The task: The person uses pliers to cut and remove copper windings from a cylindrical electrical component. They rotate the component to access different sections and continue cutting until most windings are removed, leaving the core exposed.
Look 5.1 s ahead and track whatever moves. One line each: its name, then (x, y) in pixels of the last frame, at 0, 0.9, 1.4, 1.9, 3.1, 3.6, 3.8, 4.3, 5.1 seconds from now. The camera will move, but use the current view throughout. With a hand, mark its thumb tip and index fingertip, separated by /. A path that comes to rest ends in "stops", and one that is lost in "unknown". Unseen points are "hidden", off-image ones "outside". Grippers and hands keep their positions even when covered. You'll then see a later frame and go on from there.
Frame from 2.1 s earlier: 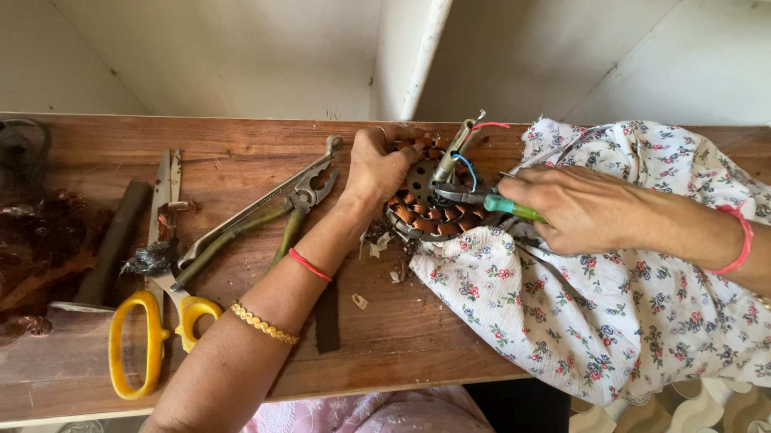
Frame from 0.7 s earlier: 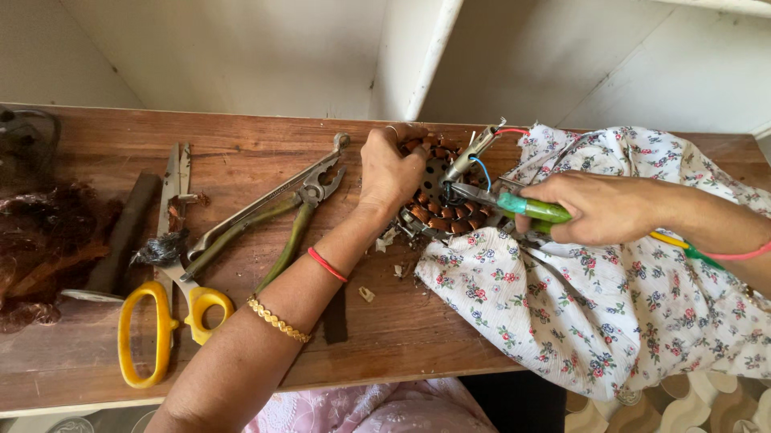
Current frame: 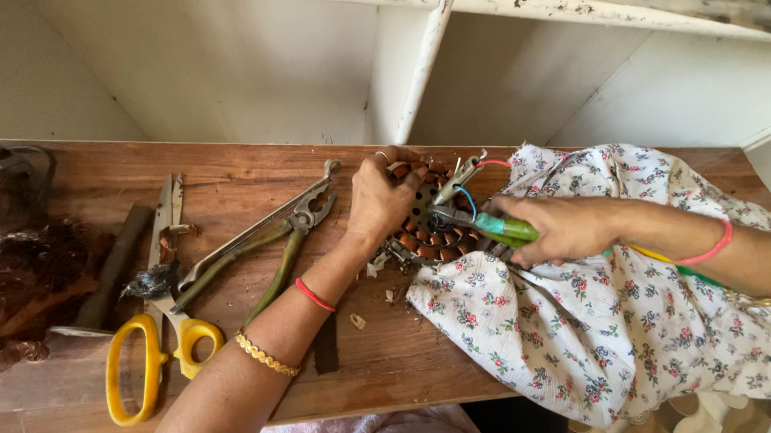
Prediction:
green-handled pliers with teal tape: (487, 225) (483, 228) (501, 218) (491, 223) (467, 225) (490, 227) (492, 223) (481, 225) (473, 225)
right hand: (508, 264)/(490, 226) (536, 248)/(509, 208) (559, 257)/(529, 248) (543, 264)/(506, 258) (524, 250)/(503, 230) (538, 274)/(513, 257) (540, 268)/(511, 256) (527, 265)/(508, 256) (517, 249)/(495, 225)

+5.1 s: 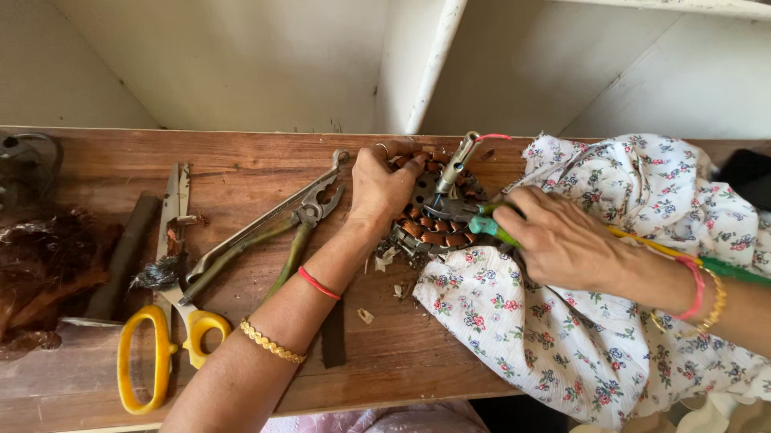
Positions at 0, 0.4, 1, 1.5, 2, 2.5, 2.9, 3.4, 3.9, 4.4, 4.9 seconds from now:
green-handled pliers with teal tape: (481, 218) (500, 229) (496, 217) (491, 217) (494, 220) (484, 214) (481, 215) (494, 217) (494, 209) (481, 218) (470, 212)
left hand: (418, 159)/(416, 150) (417, 157)/(414, 148) (415, 159)/(414, 147) (416, 158)/(415, 145) (422, 159)/(417, 151) (413, 152)/(411, 144) (407, 150)/(401, 143) (408, 152)/(401, 146) (409, 157)/(405, 142) stops
right hand: (525, 243)/(503, 218) (550, 270)/(537, 249) (536, 264)/(510, 247) (538, 253)/(511, 243) (510, 256)/(518, 241) (521, 231)/(505, 188) (509, 237)/(510, 206) (541, 262)/(513, 244) (541, 252)/(513, 249) (522, 267)/(499, 253) (510, 246)/(493, 232)

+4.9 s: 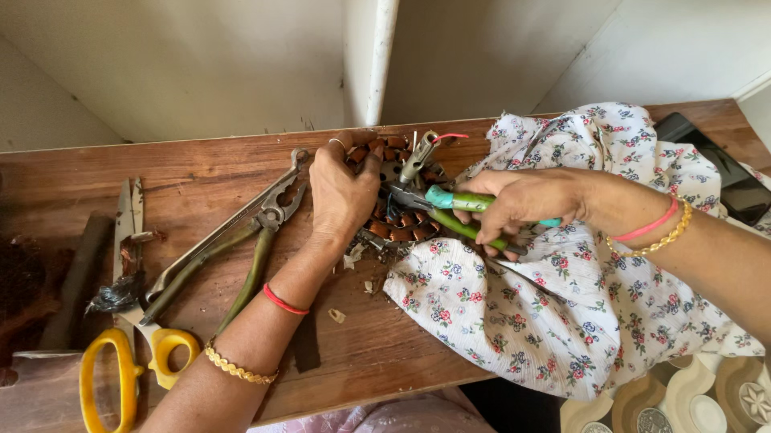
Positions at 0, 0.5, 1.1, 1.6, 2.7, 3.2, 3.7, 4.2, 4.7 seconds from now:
green-handled pliers with teal tape: (441, 206) (448, 207) (442, 212) (480, 214) (456, 206) (451, 209) (440, 237) (492, 179) (539, 141)
right hand: (482, 238)/(466, 224) (501, 227)/(484, 206) (480, 213)/(468, 186) (520, 249)/(503, 235) (498, 238)/(488, 230) (499, 227)/(471, 206) (457, 223)/(458, 216) (507, 183)/(507, 170) (555, 144)/(559, 134)

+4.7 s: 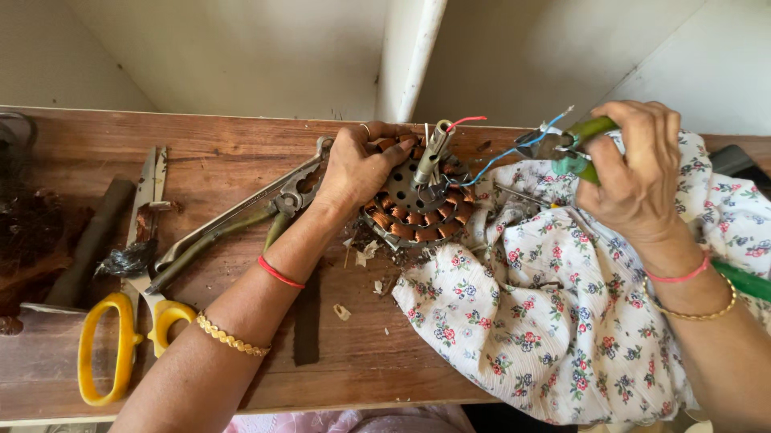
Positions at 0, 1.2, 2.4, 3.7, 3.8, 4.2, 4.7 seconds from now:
green-handled pliers with teal tape: (571, 149) (490, 196) (491, 202) (493, 200) (482, 199) (483, 206) (465, 208)
right hand: (589, 154)/(594, 143) (552, 221)/(536, 207) (548, 217)/(536, 212) (562, 238)/(532, 233) (547, 242)/(529, 233) (535, 245)/(532, 236) (507, 203)/(493, 194)

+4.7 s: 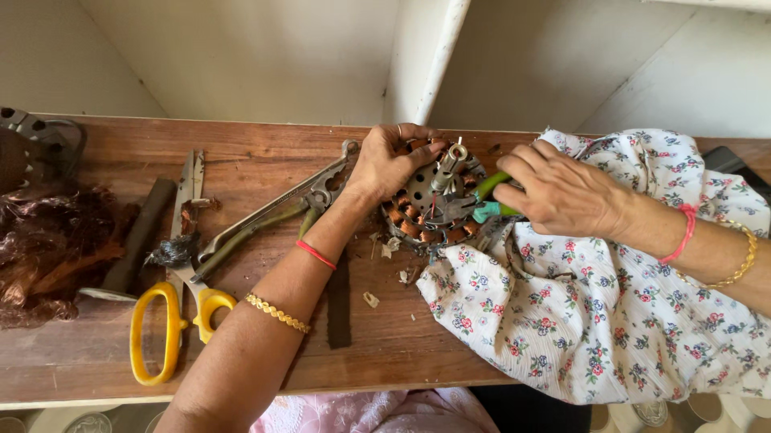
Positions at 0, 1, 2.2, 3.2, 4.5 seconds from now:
green-handled pliers with teal tape: (481, 202) (501, 198) (483, 203) (501, 205) (486, 199)
right hand: (520, 196)/(507, 189) (563, 236)/(534, 231) (530, 207)/(512, 193) (550, 246)/(522, 236) (527, 199)/(511, 188)

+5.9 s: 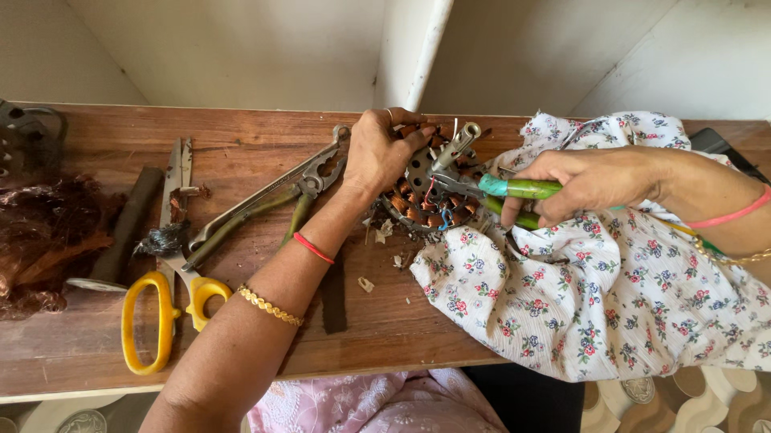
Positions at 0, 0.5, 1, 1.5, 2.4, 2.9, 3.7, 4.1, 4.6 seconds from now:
green-handled pliers with teal tape: (493, 191) (480, 195) (469, 199) (488, 220) (568, 164) stops
right hand: (544, 229)/(505, 227) (520, 235)/(512, 228) (507, 198)/(493, 190) (519, 214)/(519, 210) (435, 232)/(422, 186) (476, 166)/(466, 175) (459, 186)/(450, 173) (462, 156)/(455, 172) (463, 152)/(460, 169)

